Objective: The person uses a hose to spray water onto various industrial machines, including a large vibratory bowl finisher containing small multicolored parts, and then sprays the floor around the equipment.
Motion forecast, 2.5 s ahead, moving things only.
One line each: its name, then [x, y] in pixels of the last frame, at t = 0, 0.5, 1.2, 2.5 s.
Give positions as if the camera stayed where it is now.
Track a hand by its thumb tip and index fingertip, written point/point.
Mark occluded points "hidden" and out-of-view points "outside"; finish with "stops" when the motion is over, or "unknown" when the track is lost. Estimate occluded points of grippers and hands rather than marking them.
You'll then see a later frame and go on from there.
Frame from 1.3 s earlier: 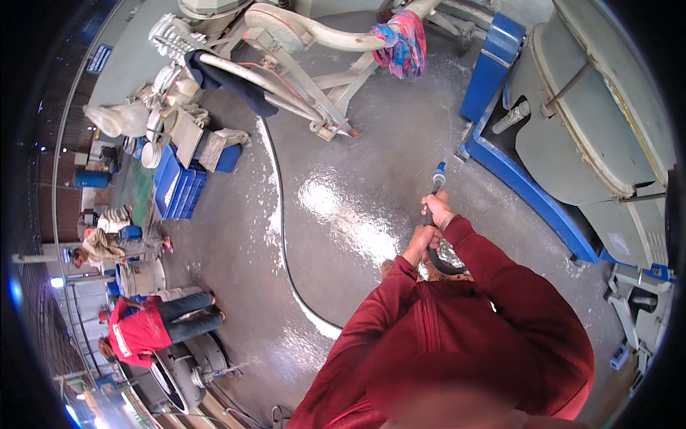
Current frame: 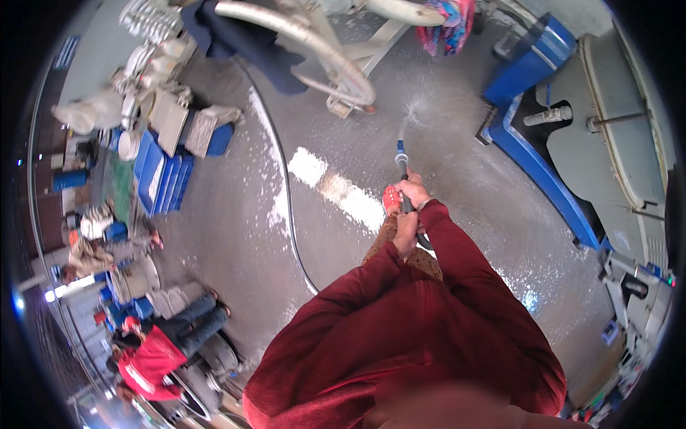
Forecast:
black water hose with blue nozzle: [403, 172] [355, 211] [267, 219] [439, 214]
left hand: [420, 214]/[418, 216] [383, 239]/[382, 241] [291, 242]/[290, 244] [429, 238]/[431, 240]
right hand: [399, 186]/[402, 170] [355, 224]/[358, 213] [272, 232]/[276, 215] [445, 221]/[442, 221]

